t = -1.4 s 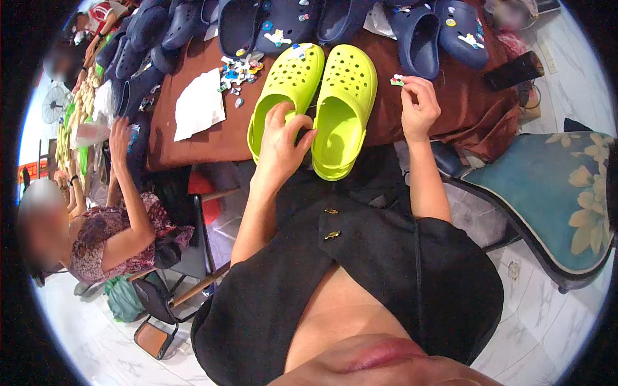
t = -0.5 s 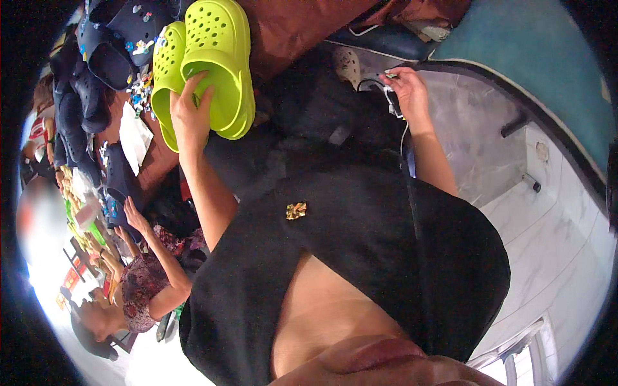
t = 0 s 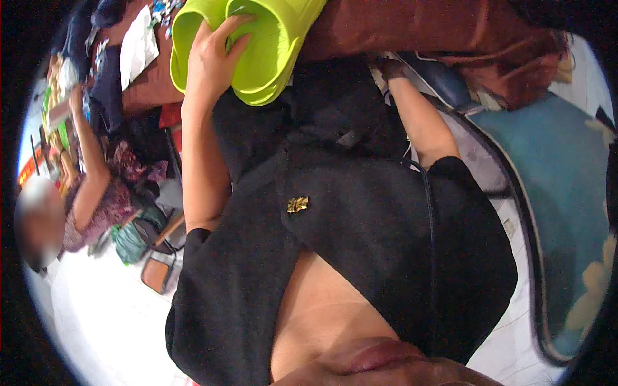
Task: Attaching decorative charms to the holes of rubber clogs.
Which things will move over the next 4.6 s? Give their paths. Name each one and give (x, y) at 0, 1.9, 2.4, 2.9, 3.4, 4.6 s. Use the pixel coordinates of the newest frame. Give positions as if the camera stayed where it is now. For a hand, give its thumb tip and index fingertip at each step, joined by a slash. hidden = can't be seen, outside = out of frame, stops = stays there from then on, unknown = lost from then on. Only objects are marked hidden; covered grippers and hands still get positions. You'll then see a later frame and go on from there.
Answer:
lime green clog (left shoe): (188, 39) hidden hidden hidden hidden (212, 27)
lime green clog (right shoe): (270, 39) hidden hidden hidden (256, 98) (283, 19)
right hand: (374, 52)/(374, 49) (384, 73)/(383, 71) (387, 74)/(386, 73) (387, 70)/(386, 69) (401, 73)/(399, 71) (424, 94)/(426, 84)

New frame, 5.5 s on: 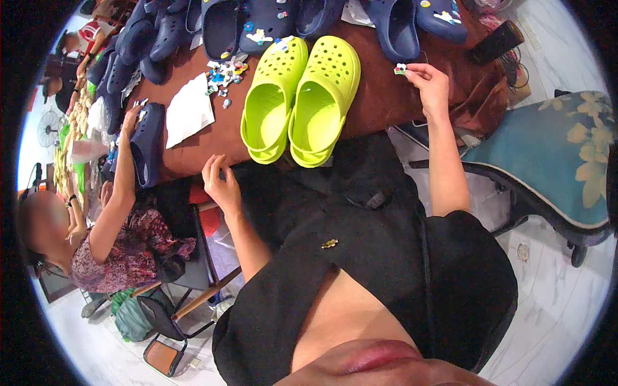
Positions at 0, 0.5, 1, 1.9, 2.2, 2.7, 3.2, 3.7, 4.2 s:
green and white square charm: (400, 69) (390, 73) (391, 71) (393, 70) (393, 70) (387, 67) (382, 67) (375, 67) (365, 66)
small pink charm: hidden hidden hidden hidden hidden hidden hidden (219, 66) (269, 102)
left hand: (224, 164)/(223, 157) (224, 136)/(225, 130) (217, 104)/(216, 97) (227, 102)/(220, 97) (236, 100)/(228, 98) (233, 99)/(225, 95) (246, 62)/(233, 64) (219, 66)/(218, 72) (262, 108)/(257, 107)
right hand: (406, 74)/(406, 68) (396, 75)/(396, 71) (397, 75)/(400, 70) (396, 65)/(400, 64) (398, 64)/(400, 64) (388, 64)/(390, 60) (382, 65)/(383, 62) (382, 66)/(383, 64) (329, 88)/(324, 76)

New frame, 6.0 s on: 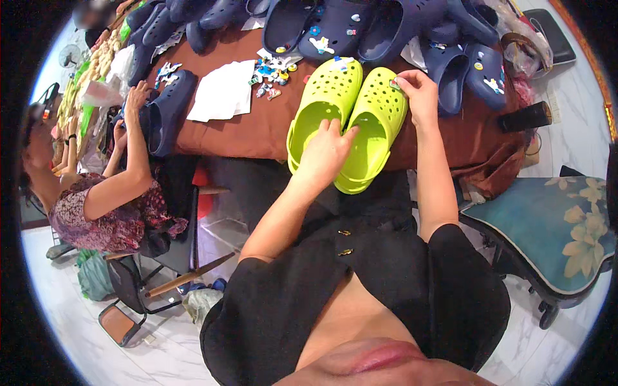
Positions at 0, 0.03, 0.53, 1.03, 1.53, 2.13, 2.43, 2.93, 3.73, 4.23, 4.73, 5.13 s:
green and white square charm: (394, 84) (393, 84) (385, 79) (389, 79) (385, 80) (382, 82) (384, 79) (385, 79) (387, 82) (388, 77) (385, 79) (384, 81)
left hand: (349, 147)/(355, 128) (348, 148)/(355, 129) (356, 154)/(357, 142) (355, 153)/(355, 145) (354, 153)/(355, 145) (353, 152)/(357, 142) (353, 154)/(356, 142) stops
right hand: (399, 81)/(399, 78) (396, 79)/(396, 76) (386, 78)/(391, 74) (392, 77)/(396, 75) (388, 79)/(394, 77) (382, 81)/(388, 73) (385, 78)/(391, 76) (386, 76)/(388, 73) (392, 82)/(388, 75) (390, 82)/(391, 75) (387, 80)/(391, 74) (385, 83)/(392, 75)

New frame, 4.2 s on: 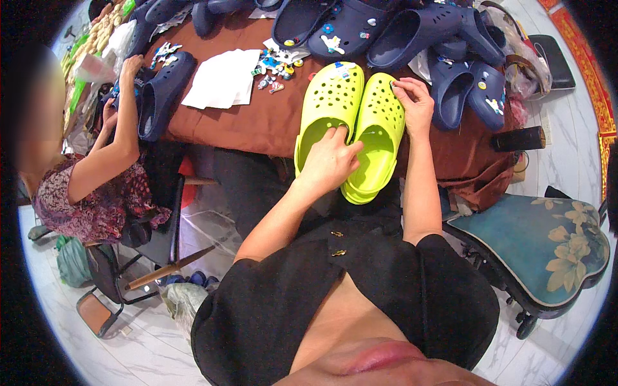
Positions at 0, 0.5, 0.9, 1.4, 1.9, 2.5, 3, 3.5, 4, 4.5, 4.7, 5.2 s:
round yellow charm: hidden hidden hidden (287, 74) (287, 74) (287, 74) (287, 74) (287, 74) (286, 77) (298, 65) (313, 76) (324, 78)
right hand: (395, 90)/(397, 84) (392, 88)/(397, 82) (388, 90)/(396, 84) (393, 86)/(401, 85) (411, 89)/(407, 86) stops

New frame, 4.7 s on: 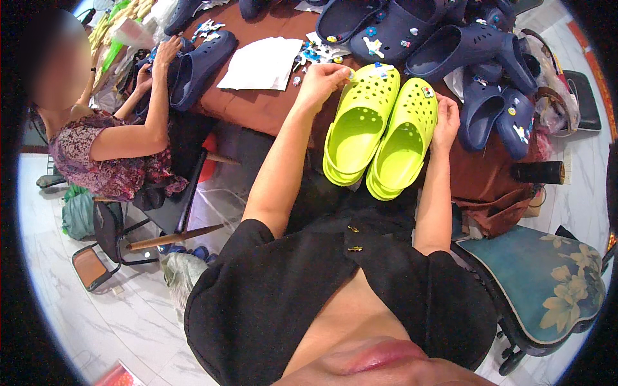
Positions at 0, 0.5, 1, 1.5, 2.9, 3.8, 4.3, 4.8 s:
lime green clog (right shoe): (404, 137) (402, 137) (401, 137) (401, 137) (399, 151) stops
round yellow charm: (351, 73) (362, 77) (365, 76) (366, 76) hidden hidden hidden hidden
left hand: (349, 72)/(350, 72) (361, 76)/(357, 77) (364, 78)/(356, 77) (365, 78)/(360, 76) (369, 78)/(360, 79) (367, 82)/(361, 79) (367, 85)/(359, 82) (203, 95)/(219, 84)
right hand: (444, 101)/(436, 98) (442, 101)/(436, 97) (442, 101)/(436, 98) (443, 101)/(436, 97) (377, 90)/(372, 79) stops

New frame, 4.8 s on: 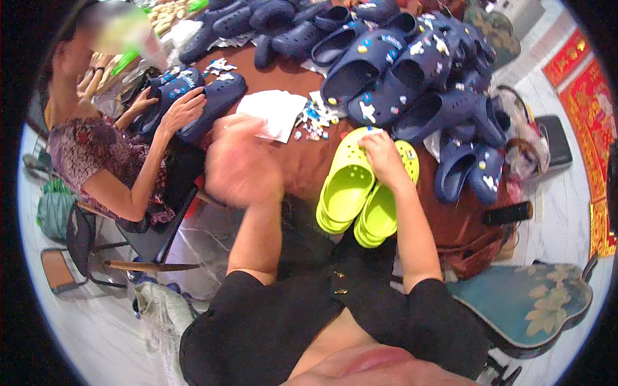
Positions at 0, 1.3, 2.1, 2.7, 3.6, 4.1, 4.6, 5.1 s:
white paper sheets: (275, 111) (275, 111) (275, 111) (257, 96) (262, 96) stops
small white charm: hidden hidden hidden hidden hidden (332, 103) (364, 136) (381, 183)
left hand: (242, 135)/(256, 128) (174, 88)/(191, 96) (284, 127)/(283, 123) (280, 115)/(280, 104) (295, 110)/(293, 105) (319, 104)/(327, 105) (355, 134)/(362, 137) (376, 178)/(373, 176)
right hand: (368, 151)/(362, 144) (371, 148)/(369, 142) (372, 148)/(369, 142) (370, 151)/(368, 145) (369, 149)/(367, 144) (371, 146)/(369, 140) (376, 154)/(380, 141) (378, 189)/(384, 183)

